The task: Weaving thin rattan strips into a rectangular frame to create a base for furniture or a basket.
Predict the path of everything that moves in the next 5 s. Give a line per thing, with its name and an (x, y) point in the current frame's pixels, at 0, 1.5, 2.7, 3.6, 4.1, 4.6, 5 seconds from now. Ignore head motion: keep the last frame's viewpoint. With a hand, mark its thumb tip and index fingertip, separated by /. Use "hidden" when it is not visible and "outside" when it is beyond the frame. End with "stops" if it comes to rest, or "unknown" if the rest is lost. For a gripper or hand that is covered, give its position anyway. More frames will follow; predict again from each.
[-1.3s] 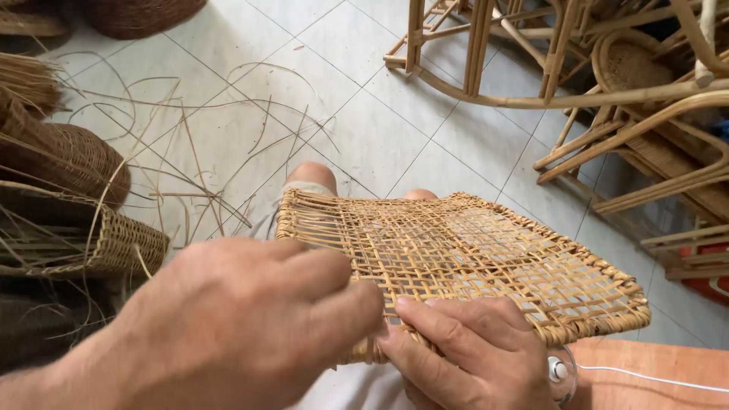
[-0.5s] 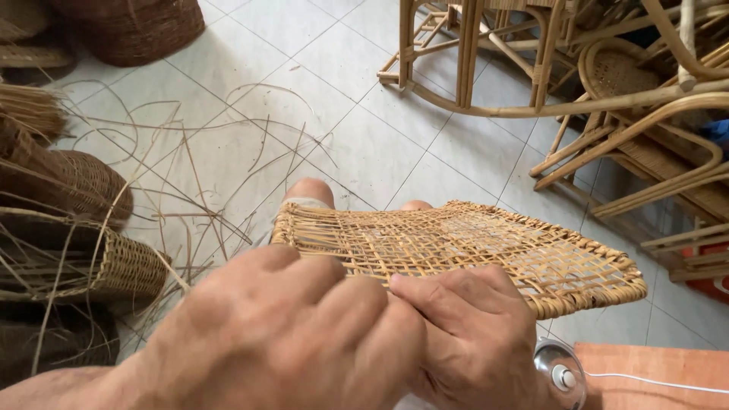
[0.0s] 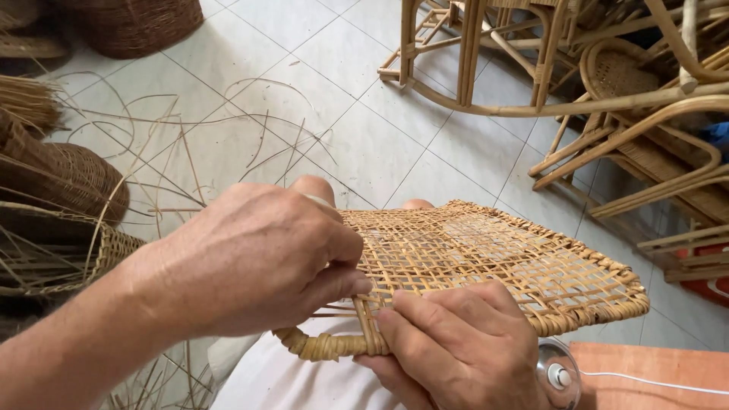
rectangular woven rattan panel: (450, 260) (396, 203) (372, 216) (378, 211) (378, 220) (372, 213) (369, 217)
long thin rattan strip: (364, 319) (280, 45) (399, 111) outside outside outside (405, 7)
left hand: (370, 283)/(322, 287) outside (14, 175)/(15, 182) outside (224, 65)/(228, 65) (75, 18)/(85, 14) (129, 32)/(161, 24)
right hand: (358, 357)/(385, 319) (362, 188)/(391, 176) (366, 196)/(377, 109) (373, 204)/(398, 172) (369, 213)/(400, 83) (375, 212)/(396, 176) (370, 210)/(397, 81)

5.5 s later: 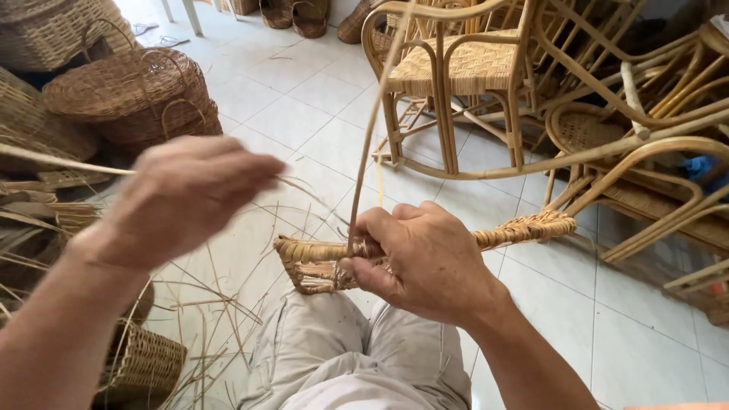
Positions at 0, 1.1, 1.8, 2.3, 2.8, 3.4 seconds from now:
rectangular woven rattan panel: (342, 266) (390, 300) (429, 294) (404, 289) (419, 286) (427, 273)
long thin rattan strip: (376, 108) (281, 247) (415, 230) (393, 189) (380, 186) (371, 173)
left hand: (270, 188)/(280, 171) (258, 232)/(271, 230) (386, 298)/(362, 318) (320, 272)/(306, 289) (353, 267)/(365, 266) (345, 278)/(354, 260)
right hand: (347, 265)/(362, 236) (352, 381)/(361, 319) (347, 365)/(370, 336) (348, 367)/(370, 287) (351, 364)/(371, 287) (344, 330)/(338, 292)

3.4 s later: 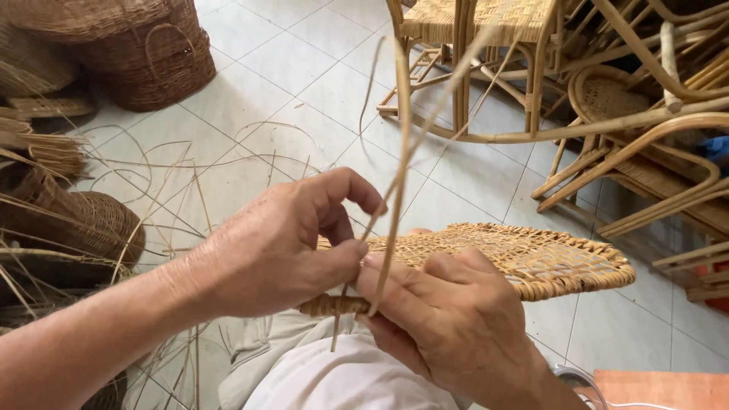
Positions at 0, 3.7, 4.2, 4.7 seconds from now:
rectangular woven rattan panel: (467, 253) (414, 208) (411, 215) (399, 219)
long thin rattan strip: (404, 125) outside outside (281, 111)
left hand: (364, 249)/(374, 228) (167, 289)/(176, 263) (304, 284)/(299, 305) unknown
right hand: (364, 311)/(357, 267) (361, 145)/(360, 135) (359, 159)/(372, 142) (360, 176)/(367, 156)

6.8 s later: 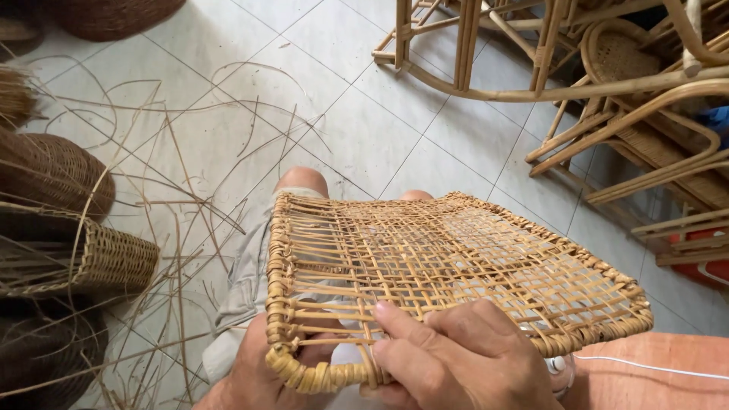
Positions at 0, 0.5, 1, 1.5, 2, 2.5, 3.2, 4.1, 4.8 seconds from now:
rectangular woven rattan panel: (433, 264) (434, 259) (441, 264) (430, 293) (430, 283) (476, 239) (417, 161) (468, 258) (419, 296)
long thin rattan strip: (142, 352) (146, 353) (157, 325) (170, 291) (181, 283) (108, 243) (361, 96) (128, 259) (143, 331)
left hand: (361, 335)/(371, 337) (339, 364)/(345, 347) unknown
right hand: (371, 377)/(375, 341) (381, 342)/(367, 327) (366, 367)/(364, 331) (409, 398)/(399, 376) (431, 392)/(416, 367) (412, 292)/(416, 256) (372, 167)/(415, 113) (400, 328)/(389, 300) outside/(395, 394)

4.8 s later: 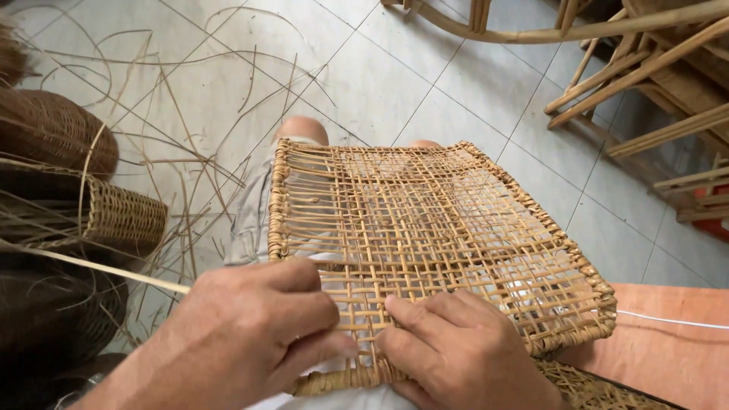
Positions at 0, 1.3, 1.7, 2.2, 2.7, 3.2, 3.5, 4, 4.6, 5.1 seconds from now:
rectangular woven rattan panel: (416, 241) (471, 165) (405, 244) (399, 242) (440, 206) (462, 183) (465, 182) (464, 194) (468, 183) (479, 177)
long thin rattan strip: (114, 271) outside (141, 199) (163, 166) (355, 259) (331, 190) (265, 158) (212, 29) outside outside
left hand: (354, 343)/(304, 345) (361, 176)/(275, 183) (328, 321)/(287, 314) (335, 331)/(295, 307) (360, 229)/(297, 212) (315, 156)/(276, 162) (179, 114)/(219, 132) outside (232, 64)/(242, 92) (278, 191)/(292, 181)
right hand: (376, 365)/(389, 339) (377, 231)/(365, 219) (352, 349)/(355, 345) (352, 359)/(361, 365) (388, 301)/(372, 262) (333, 268)/(366, 219) (331, 274)/(363, 223) (336, 283)/(367, 232) (343, 276)/(367, 226) (353, 274)/(370, 220)

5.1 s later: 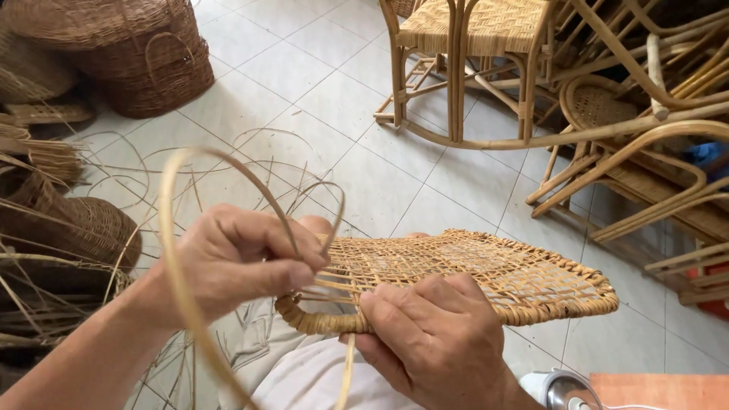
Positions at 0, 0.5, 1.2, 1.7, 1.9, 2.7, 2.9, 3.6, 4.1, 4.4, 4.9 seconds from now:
rectangular woven rattan panel: (439, 268) (445, 238) (423, 233) (408, 227) (405, 224) (409, 218) (412, 218) (405, 229) (417, 230) stops
long thin rattan strip: (182, 157) (395, 63) (397, 26) (394, 75) (393, 67) (301, 6) (291, 82) outside outside outside outside
left hand: (303, 280)/(313, 273) (342, 198)/(356, 194) (352, 179)/(362, 177) (324, 130)/(338, 156) (328, 127)/(336, 144) (230, 146)/(233, 161) (192, 200)/(201, 191) (340, 155)/(341, 147) (361, 185)/(360, 174) (354, 182)/(357, 183) (348, 168)/(350, 178)
right hand: (353, 340)/(365, 300) (351, 262)/(374, 251) (349, 233)/(375, 232) (351, 185)/(370, 189) (352, 171)/(375, 184) (354, 163)/(371, 178) (356, 162)/(368, 181) (359, 196)/(361, 208) (364, 193)/(363, 208) (363, 189)/(363, 204) (357, 182)/(361, 177)

